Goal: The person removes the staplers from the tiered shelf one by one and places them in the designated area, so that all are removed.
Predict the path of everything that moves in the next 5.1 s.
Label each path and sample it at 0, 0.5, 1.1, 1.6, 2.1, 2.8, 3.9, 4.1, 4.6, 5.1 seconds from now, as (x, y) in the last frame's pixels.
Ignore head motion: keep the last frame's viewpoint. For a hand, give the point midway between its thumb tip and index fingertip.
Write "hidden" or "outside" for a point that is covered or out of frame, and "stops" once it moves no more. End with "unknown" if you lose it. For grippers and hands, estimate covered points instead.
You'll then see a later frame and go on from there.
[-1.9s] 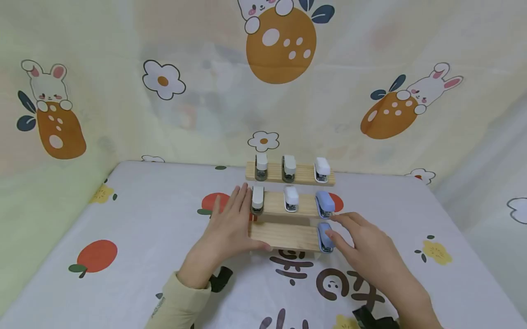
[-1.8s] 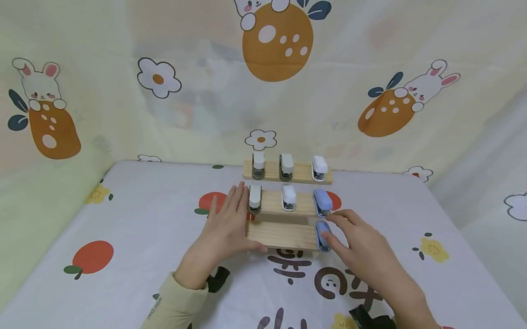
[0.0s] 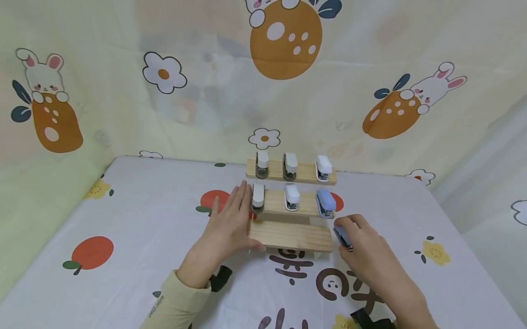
blue mini stapler: (343, 238) (360, 221) (355, 211) (350, 215) stops
blue mini stapler: (326, 203) (326, 203) (326, 203) (326, 203) (326, 203) (326, 203) (324, 208) (331, 206) (357, 199) (371, 199)
right hand: (344, 232) (358, 219) (354, 208) (352, 215) (349, 217) (341, 197) (324, 204) (330, 202) (354, 197) (369, 197)

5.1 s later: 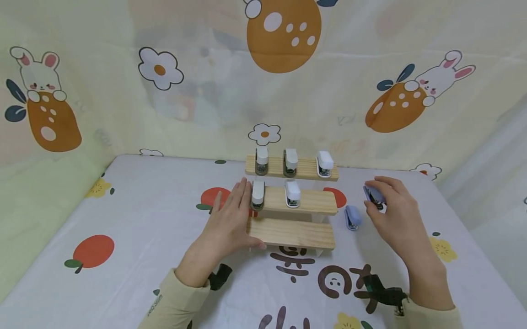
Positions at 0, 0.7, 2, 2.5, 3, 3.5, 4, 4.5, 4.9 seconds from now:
blue mini stapler: (374, 196) (379, 204) (381, 217) stops
right hand: (372, 194) (377, 201) (380, 215) (369, 195) (346, 190) (306, 191) (294, 193) (292, 195) (296, 196)

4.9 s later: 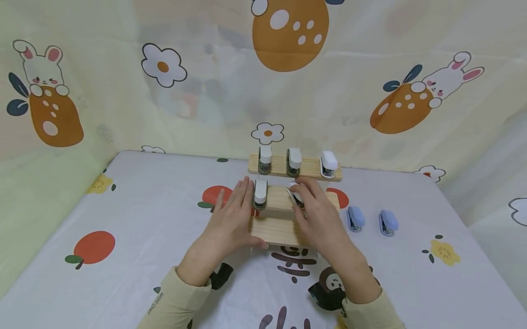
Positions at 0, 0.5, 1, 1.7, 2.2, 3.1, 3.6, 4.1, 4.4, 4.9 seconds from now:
white mini stapler: (296, 196) (301, 196) (320, 192) (356, 189) (379, 189) (415, 207) (415, 218) (417, 225) (415, 227) (420, 231)
right hand: (299, 196) (304, 197) (324, 196) (358, 193) (381, 191) (410, 204) (412, 216) (414, 223) (416, 225) (413, 214)

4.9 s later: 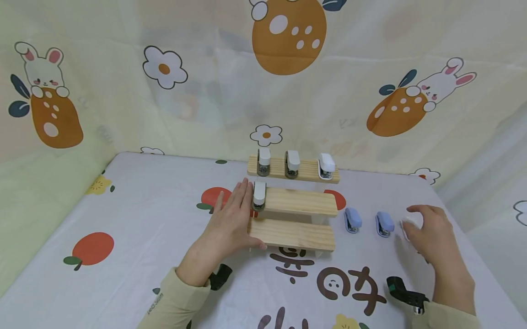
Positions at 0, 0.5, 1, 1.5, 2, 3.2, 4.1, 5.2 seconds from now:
grey-green mini stapler: (259, 196) (259, 196) (259, 196) (259, 196) (259, 196) (264, 200) (301, 198) (358, 215)
right hand: (408, 214) (389, 196) (364, 192) (314, 191) (274, 196) (269, 198) (304, 199) (359, 215)

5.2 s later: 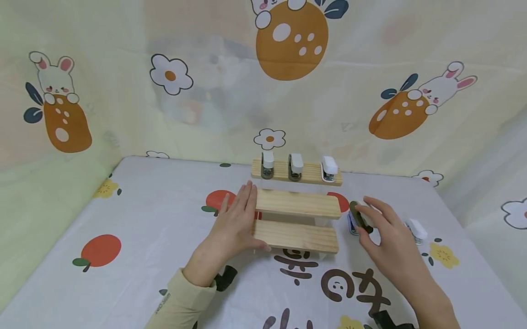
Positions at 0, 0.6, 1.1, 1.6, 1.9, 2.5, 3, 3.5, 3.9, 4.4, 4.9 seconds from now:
grey-green mini stapler: (361, 217) (364, 232) (364, 244) (366, 250) stops
right hand: (362, 217) (363, 231) (362, 241) (362, 248) (361, 254) (365, 212) (350, 183) (334, 171) (323, 169) (324, 173) (328, 174)

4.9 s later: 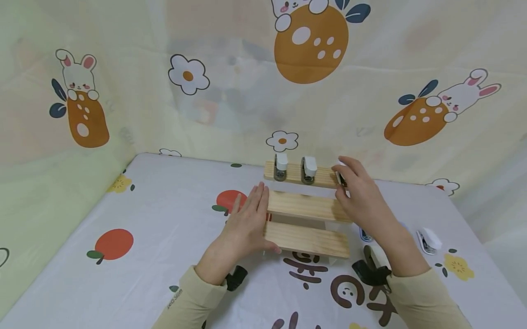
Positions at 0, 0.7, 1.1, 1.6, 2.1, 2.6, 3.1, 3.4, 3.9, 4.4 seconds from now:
white mini stapler: (342, 177) (368, 186) (382, 202) (395, 220) (403, 234) (409, 246) (407, 255) (405, 258) stops
right hand: (341, 178) (365, 184) (378, 201) (390, 215) (397, 228) (403, 242) (402, 254) (400, 257) (399, 260) (397, 255)

